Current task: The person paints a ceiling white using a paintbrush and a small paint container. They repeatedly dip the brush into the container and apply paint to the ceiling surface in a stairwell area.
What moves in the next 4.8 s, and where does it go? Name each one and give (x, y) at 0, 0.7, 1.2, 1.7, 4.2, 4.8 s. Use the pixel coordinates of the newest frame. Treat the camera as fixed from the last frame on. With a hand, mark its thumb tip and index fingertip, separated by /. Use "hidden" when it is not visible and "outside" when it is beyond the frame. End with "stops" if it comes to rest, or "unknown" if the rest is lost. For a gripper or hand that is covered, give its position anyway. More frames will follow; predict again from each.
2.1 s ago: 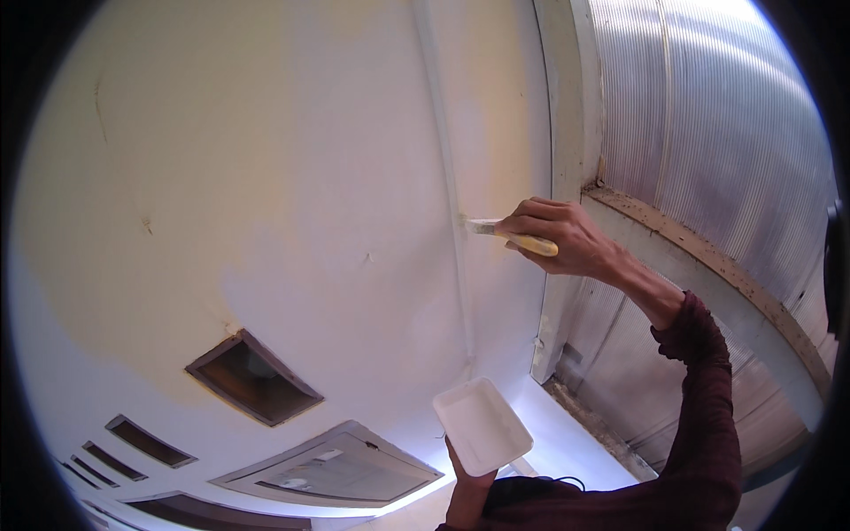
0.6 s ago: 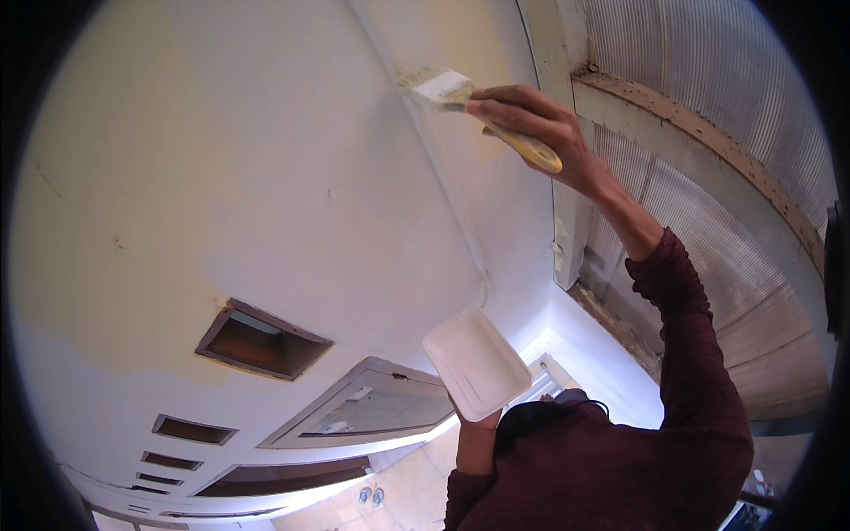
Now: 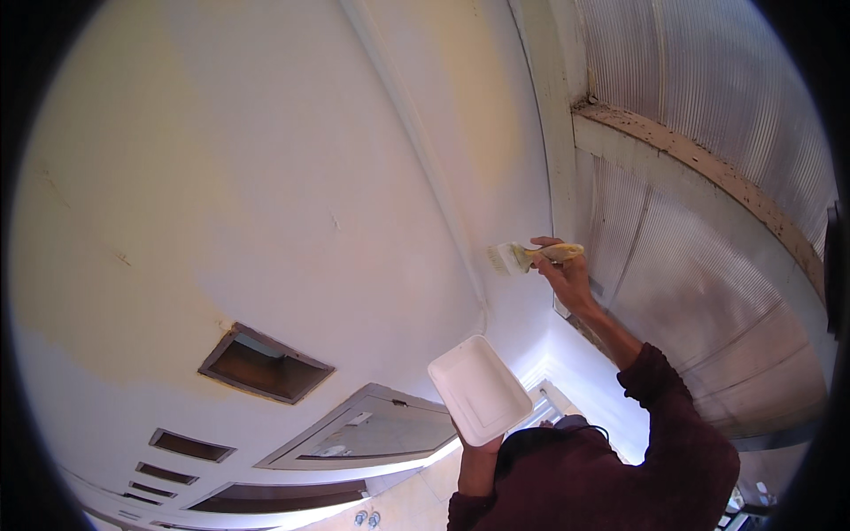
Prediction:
paintbrush with yellow handle: (534, 256) (513, 56) outside (487, 126) (521, 256) (522, 348)
white rectangular paint container: (479, 389) (474, 390) (473, 390) (475, 391) (488, 391) (500, 358)
left hand: (454, 392)/(471, 371) (449, 399)/(465, 381) (444, 397)/(463, 377) (453, 403)/(467, 382) (457, 400)/(477, 378) (472, 359)/(491, 338)
right hand: (535, 257)/(535, 247) (510, 47)/(507, 46) outside (472, 113)/(483, 114) (523, 268)/(525, 253) (517, 364)/(515, 348)

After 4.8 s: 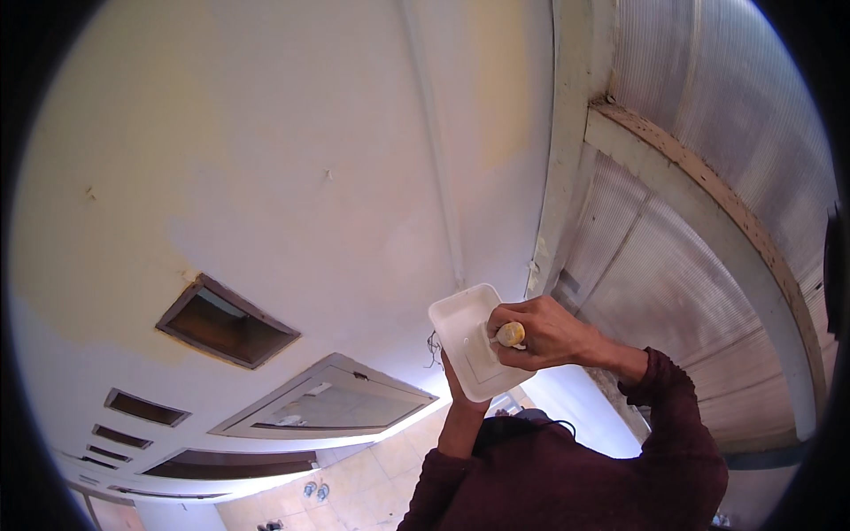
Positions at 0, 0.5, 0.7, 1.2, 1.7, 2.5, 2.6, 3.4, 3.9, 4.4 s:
paintbrush with yellow handle: (506, 335) (531, 289) (539, 258) (551, 123) (541, 200) outside outside (550, 70) (549, 75) (559, 81)
white rectangular paint container: (475, 342) (476, 320) (476, 281) (474, 263) (459, 313) (462, 342) stops
left hand: (446, 340)/(468, 320) (439, 319)/(464, 298) (434, 282)/(460, 261) (432, 265)/(456, 246) (425, 317)/(446, 297) (427, 346)/(450, 327) stops
right hand: (500, 351)/(499, 333) (538, 286)/(534, 282) (563, 255)/(549, 249) (562, 133)/(558, 120) (542, 205)/(543, 193) outside outside (549, 59)/(547, 21) (542, 58)/(552, 66) (550, 70)/(566, 81)

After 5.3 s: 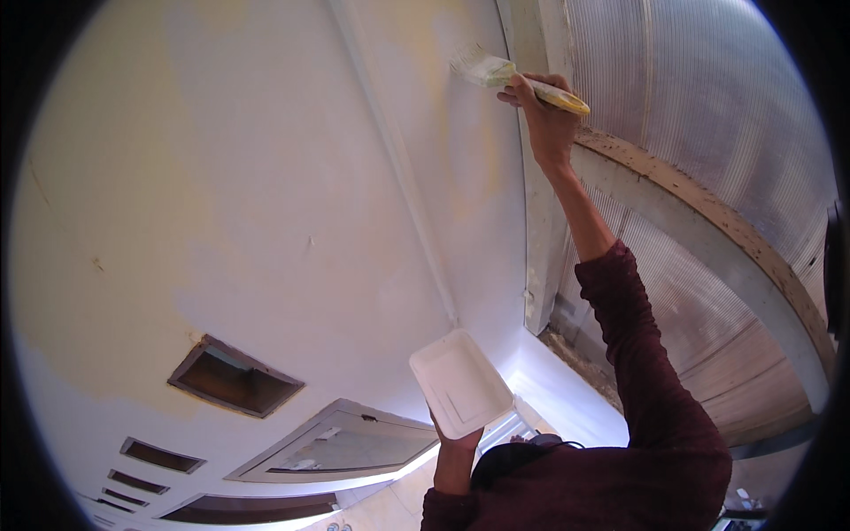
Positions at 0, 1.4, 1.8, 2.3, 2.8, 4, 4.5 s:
paintbrush with yellow handle: (518, 82) (532, 220) (534, 247) (533, 250) (496, 114) (473, 83) (484, 267)
white rectangular paint container: (460, 382) (467, 387) (466, 390) (477, 388) (466, 393) stops
right hand: (514, 79)/(521, 79) (530, 217)/(533, 214) (536, 250)/(540, 244) (527, 243)/(527, 242) (492, 113)/(491, 105) (460, 84)/(463, 76) (482, 280)/(487, 266)

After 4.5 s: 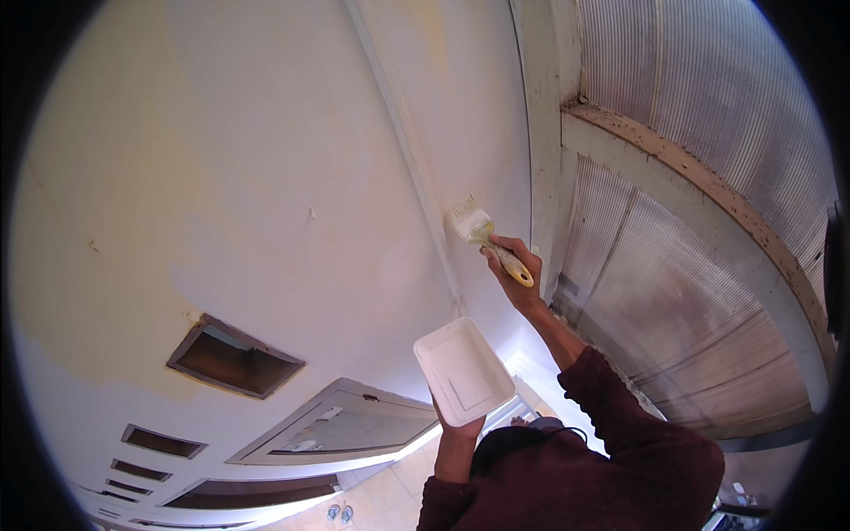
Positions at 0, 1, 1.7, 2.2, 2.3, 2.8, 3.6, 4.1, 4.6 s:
paintbrush with yellow handle: (490, 242) (495, 124) (444, 10) (486, 208) (489, 234) (525, 199) (541, 224) (547, 87) (516, 244)
right hand: (488, 255)/(494, 241) (487, 132)/(495, 120) (432, 9)/(445, 14) (484, 219)/(489, 202) (487, 246)/(491, 231) (523, 197)/(521, 191) (540, 220)/(539, 213) (551, 92)/(546, 83) (519, 247)/(517, 236)

